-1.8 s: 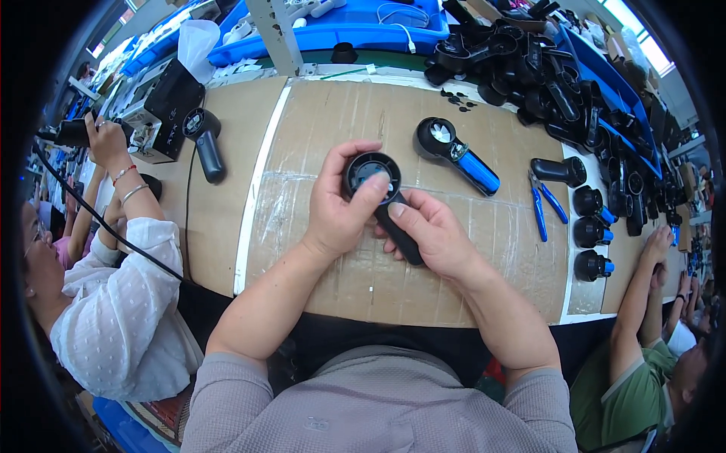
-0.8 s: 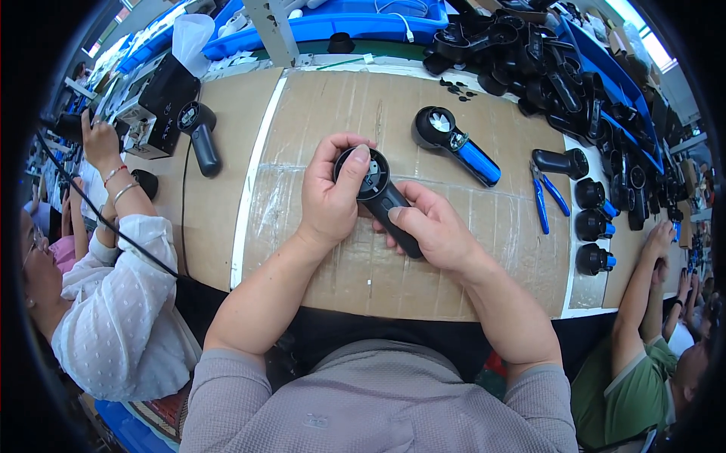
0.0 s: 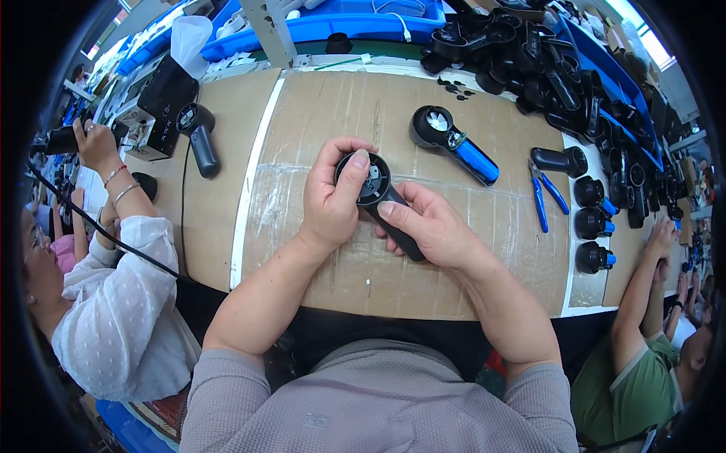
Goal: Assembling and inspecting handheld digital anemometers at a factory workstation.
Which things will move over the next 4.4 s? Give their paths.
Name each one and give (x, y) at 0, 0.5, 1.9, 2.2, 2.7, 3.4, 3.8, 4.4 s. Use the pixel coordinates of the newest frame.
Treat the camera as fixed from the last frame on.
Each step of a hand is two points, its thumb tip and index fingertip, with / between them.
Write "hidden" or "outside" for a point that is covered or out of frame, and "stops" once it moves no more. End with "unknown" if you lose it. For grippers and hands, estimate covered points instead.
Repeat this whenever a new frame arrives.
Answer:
left hand: (358, 159)/(371, 148) (351, 157)/(371, 145) (358, 152)/(369, 139) (344, 143)/(369, 137) stops

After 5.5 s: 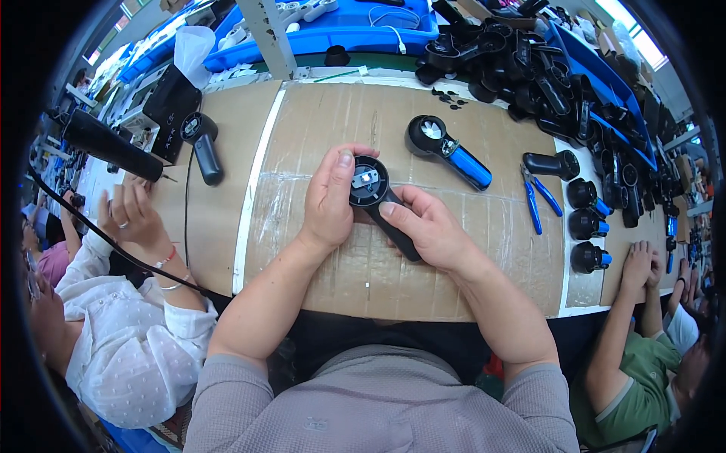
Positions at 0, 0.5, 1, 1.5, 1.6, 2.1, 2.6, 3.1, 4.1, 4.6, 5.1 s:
assembled black handheld device: (380, 206) (379, 206) (384, 205) (381, 203) (409, 167) (491, 121) stops
open device half with blue battery: (449, 149) (449, 149) (449, 149) (449, 149) (449, 149) (449, 149) (415, 211) (416, 231) (416, 245) (413, 248) (415, 253)
black casing cover with round grille: (551, 164) (551, 164) (551, 164) (551, 164) (551, 164) (551, 164) (551, 164) (542, 158) (516, 269) (523, 251) (526, 271)
right hand: (383, 209)/(376, 208) (383, 210)/(377, 209) (389, 201)/(381, 204) (382, 218)/(377, 205) (411, 183)/(414, 155) (496, 121)/(511, 118) (468, 190)/(466, 167) (538, 161)/(530, 133) (546, 277)/(562, 261) (528, 275)/(536, 252) (476, 252)/(474, 235)

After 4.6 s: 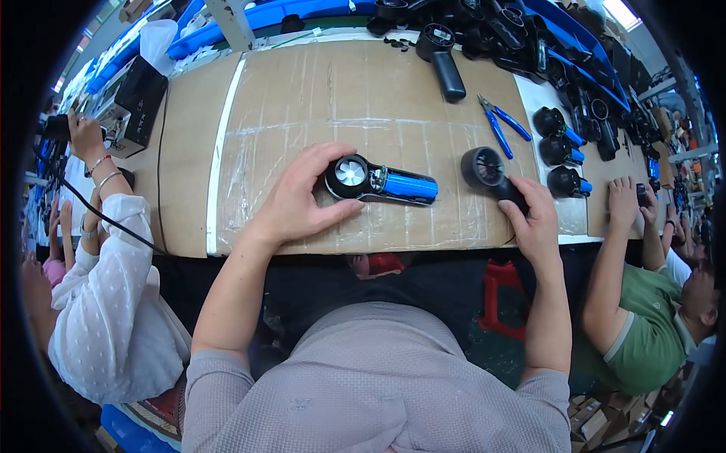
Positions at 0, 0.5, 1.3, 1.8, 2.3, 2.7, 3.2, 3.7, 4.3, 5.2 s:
left hand: (354, 206)/(354, 154) (368, 201)/(386, 163) (370, 202)/(378, 169) (377, 199)/(376, 176) (380, 203)/(384, 163) (366, 213)/(380, 154) (364, 205)/(377, 167) (366, 200)/(375, 173) (366, 202)/(377, 173) unknown
right hand: (506, 204)/(510, 180) (443, 175)/(438, 158) (377, 178)/(393, 182) (392, 184)/(399, 178) (390, 189)/(394, 181) (388, 195)/(396, 187) (391, 187)/(397, 182) (389, 184)/(395, 179) (387, 195)/(394, 177) (388, 193)/(394, 175)

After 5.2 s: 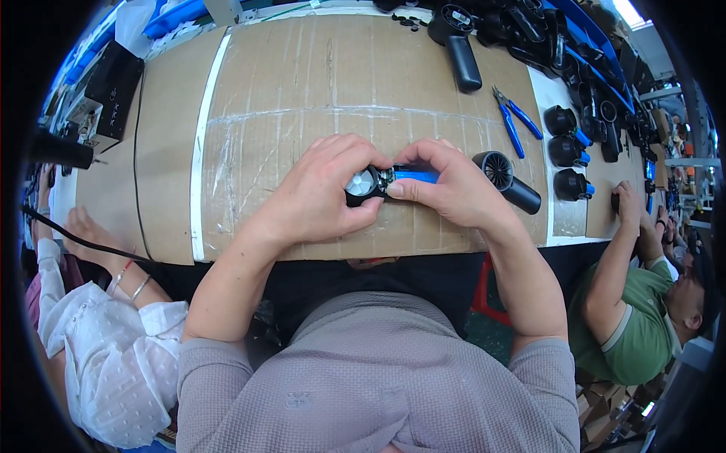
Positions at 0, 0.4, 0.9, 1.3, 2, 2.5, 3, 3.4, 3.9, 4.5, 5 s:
black casing cover with round grille: (506, 182) (506, 182) (506, 182) (506, 182) (506, 182) (506, 182) (506, 182) (509, 188) (447, 176) (453, 183) (453, 183)
right hand: (395, 191)/(400, 169) (395, 194)/(399, 171) (391, 186)/(401, 174) (391, 185)/(402, 178) (387, 193)/(403, 179) (407, 194)/(413, 180) (413, 188)/(426, 166) (513, 205)/(521, 179) (451, 200)/(457, 172) (582, 199)/(591, 176) (501, 166)/(508, 136)

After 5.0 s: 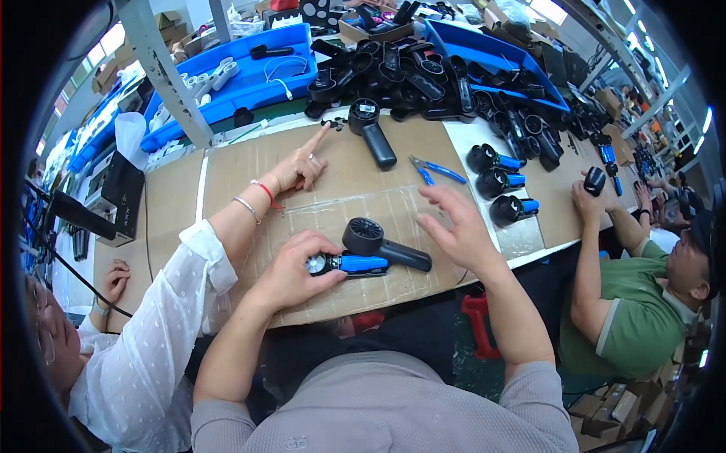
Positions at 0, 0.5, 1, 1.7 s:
right hand: (422, 219)/(421, 192) (382, 166)/(382, 149) (381, 170)/(386, 159) (418, 269)/(415, 243)

